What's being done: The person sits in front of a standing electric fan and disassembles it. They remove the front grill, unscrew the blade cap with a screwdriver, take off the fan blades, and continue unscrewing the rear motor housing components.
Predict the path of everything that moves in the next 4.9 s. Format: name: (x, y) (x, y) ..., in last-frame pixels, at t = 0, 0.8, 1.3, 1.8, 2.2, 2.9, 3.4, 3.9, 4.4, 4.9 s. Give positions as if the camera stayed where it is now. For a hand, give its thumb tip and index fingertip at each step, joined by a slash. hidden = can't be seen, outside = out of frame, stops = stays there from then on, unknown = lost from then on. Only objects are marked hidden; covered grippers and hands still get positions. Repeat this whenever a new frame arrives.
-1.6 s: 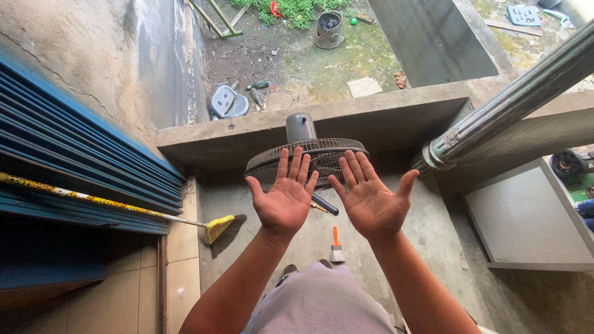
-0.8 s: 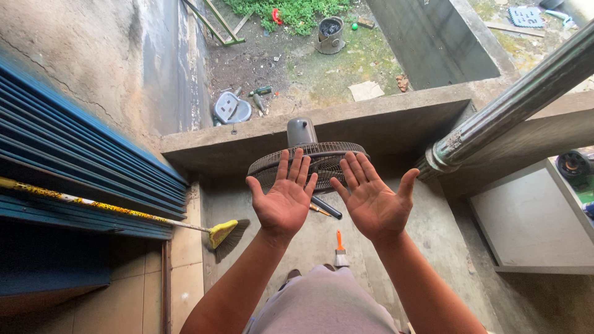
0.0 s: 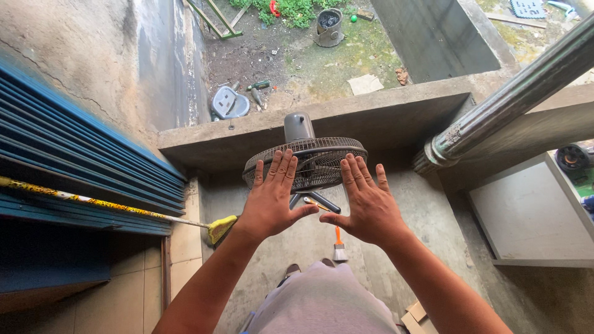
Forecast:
grey standing electric fan: (308, 161) (308, 161) (308, 161) (309, 163) (309, 171) (306, 174) (310, 171) (308, 174) (309, 177) (296, 170)
blue plastic chair: hidden (244, 333) (244, 333) (244, 333) (244, 333) (244, 333) (244, 333) (244, 333) outside outside
left hand: (317, 210)/(290, 156) (323, 211)/(296, 160) (328, 207)/(300, 161) (284, 173)/(279, 156) (280, 170)/(278, 160) (300, 180)/(301, 162) (312, 158)/(313, 148) (314, 163)/(313, 154) (313, 165)/(316, 148) (315, 175)/(311, 162)
right hand: (321, 221)/(350, 160) (323, 219)/(350, 159) (328, 212)/(352, 157) (333, 168)/(332, 151) (316, 160)/(314, 151) (314, 161)/(313, 151) (318, 160)/(318, 151) (320, 160)/(326, 149) (345, 321)/(361, 331) (342, 332)/outside

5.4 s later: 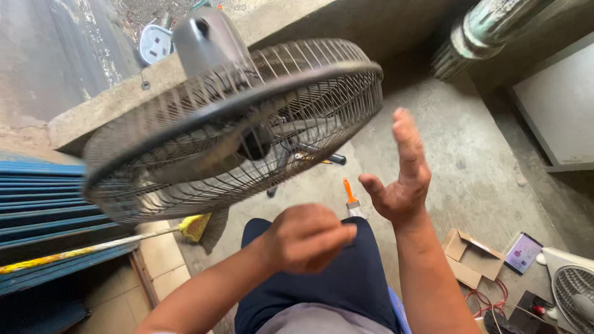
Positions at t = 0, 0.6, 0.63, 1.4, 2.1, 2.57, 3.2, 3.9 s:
orange-handled paintbrush: (352, 201) (352, 201) (352, 201) (353, 184) (386, 191) (320, 233) (307, 267) (281, 248)
yellow and white screwdriver: hidden (325, 160) (325, 160) (321, 172) (367, 174) (309, 204) (303, 254) (278, 208)
left hand: (339, 238)/(348, 232) (351, 178)/(353, 167) (351, 177)/(354, 167) (316, 176)/(316, 174) (363, 192)/(366, 176) (326, 215)/(322, 206) (321, 271)/(319, 256) (300, 226)/(291, 215)
right hand: (360, 179)/(399, 130) (356, 176)/(387, 151) (357, 175)/(386, 151) (345, 193)/(356, 187) (368, 176)/(371, 171) (337, 197)/(329, 183) (289, 242)/(280, 232) (317, 184)/(305, 172)

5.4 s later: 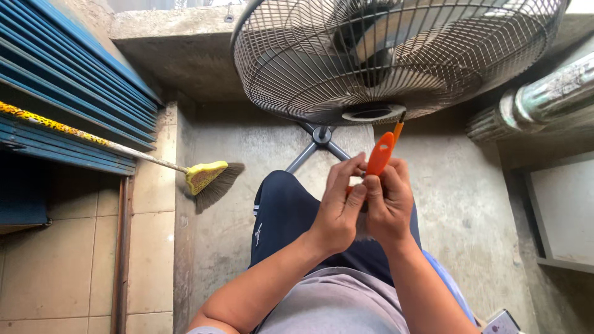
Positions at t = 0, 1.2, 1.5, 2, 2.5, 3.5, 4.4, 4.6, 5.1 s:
grey standing electric fan: (385, 51) (343, 55) (346, 49) (350, 59) (358, 67) (365, 58) (331, 64) (327, 59) (329, 59)
orange-handled paintbrush: (373, 172) (322, 142) (342, 137) (332, 146) (335, 149) (312, 139) (386, 139) (388, 133) (381, 127)
yellow and white screwdriver: (394, 136) (467, 139) (463, 132) (414, 150) (384, 133) (412, 119) (419, 130) (435, 128) (451, 114)
left hand: (361, 188)/(363, 159) (311, 109)/(322, 107) (322, 100)/(339, 91) (324, 122)/(332, 124) (329, 130)/(341, 118) (311, 120)/(306, 114) (377, 107)/(383, 99) (378, 101)/(386, 94) (371, 99)/(379, 88)
right hand: (369, 177)/(363, 167) (440, 133)/(463, 110) (436, 126)/(465, 95) (389, 139)/(395, 124) (365, 134)/(363, 103) (393, 114)/(395, 98) (422, 143)/(427, 126) (442, 141)/(451, 132) (469, 111)/(477, 113)

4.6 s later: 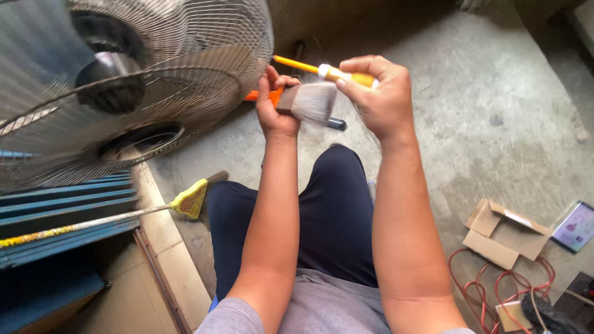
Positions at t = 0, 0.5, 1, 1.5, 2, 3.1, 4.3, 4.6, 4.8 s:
grey standing electric fan: (116, 83) (121, 82) (117, 81) (123, 81) (123, 81) (123, 81) (133, 86) (133, 83) (131, 81)
orange-handled paintbrush: (288, 98) (281, 94) (277, 103) (280, 135) (265, 159) (289, 244) stops
yellow and white screwdriver: (323, 71) (319, 50) (311, 59) (319, 94) (279, 128) (304, 135) (254, 103) (257, 106) (252, 108)
left hand: (258, 68)/(264, 54) (250, 69)/(254, 51) (248, 75)/(255, 59) (269, 96)/(275, 85) (265, 119)/(276, 113) (284, 170)/(286, 157) (253, 106)/(253, 97) (254, 112)/(253, 101) (249, 115)/(249, 104)
right hand: (339, 82)/(345, 65) (336, 34)/(356, 26) (327, 43)/(348, 33) (354, 92)/(351, 95) (279, 143)/(273, 123) (305, 157)/(300, 143) (261, 62)/(255, 58) stops

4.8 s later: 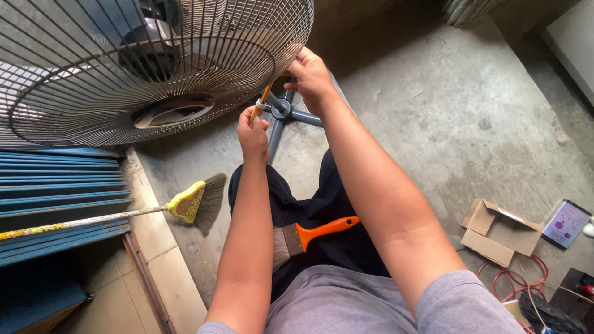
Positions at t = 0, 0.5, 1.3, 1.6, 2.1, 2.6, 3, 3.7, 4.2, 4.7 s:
grey standing electric fan: (153, 60) (154, 60) (155, 56) (156, 57) (157, 56) (157, 52) (156, 52) (158, 50) (138, 49) outside
yellow and white screwdriver: (262, 102) (252, 102) (257, 100) (242, 106) (241, 107) (246, 102) (267, 100) (305, 80) (285, 53) (267, 14)
left hand: (259, 108)/(259, 98) (248, 103)/(245, 95) (232, 94)/(253, 108) (234, 101)/(228, 92) (226, 100)/(230, 92) (231, 94)/(235, 85) (259, 99)/(269, 93) (259, 88)/(245, 77) (239, 56)/(227, 47) (220, 24)/(175, 18)
right hand: (276, 51)/(272, 47) (273, 51)/(270, 51) (275, 47)/(269, 48) (274, 45)/(267, 43) (273, 47)/(268, 42) (273, 45)/(267, 46) (263, 87)/(259, 73) (282, 74)/(302, 38) (255, 70)/(266, 24) (229, 19)/outside

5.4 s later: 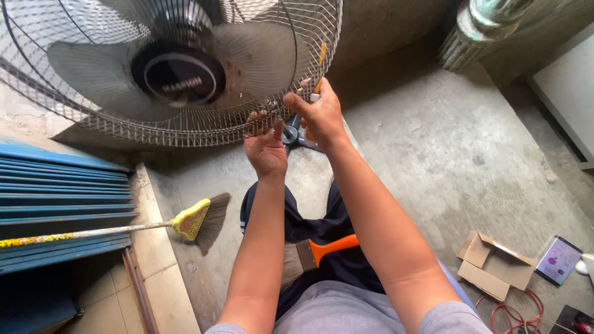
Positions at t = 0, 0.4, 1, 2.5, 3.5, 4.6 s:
grey standing electric fan: (176, 56) (177, 56) (193, 59) (201, 76) (204, 74) (204, 70)
yellow and white screwdriver: (316, 91) (313, 100) (317, 131) (267, 127) (263, 127) (269, 127)
left hand: (267, 130)/(253, 111) (262, 130)/(254, 113) (270, 125)/(260, 98) (264, 133)/(257, 125) (251, 132)/(241, 127) (251, 138)/(252, 133)
right hand: (286, 96)/(302, 85) (288, 95)/(301, 84) (317, 121)/(308, 118) (298, 86)/(295, 82) stops

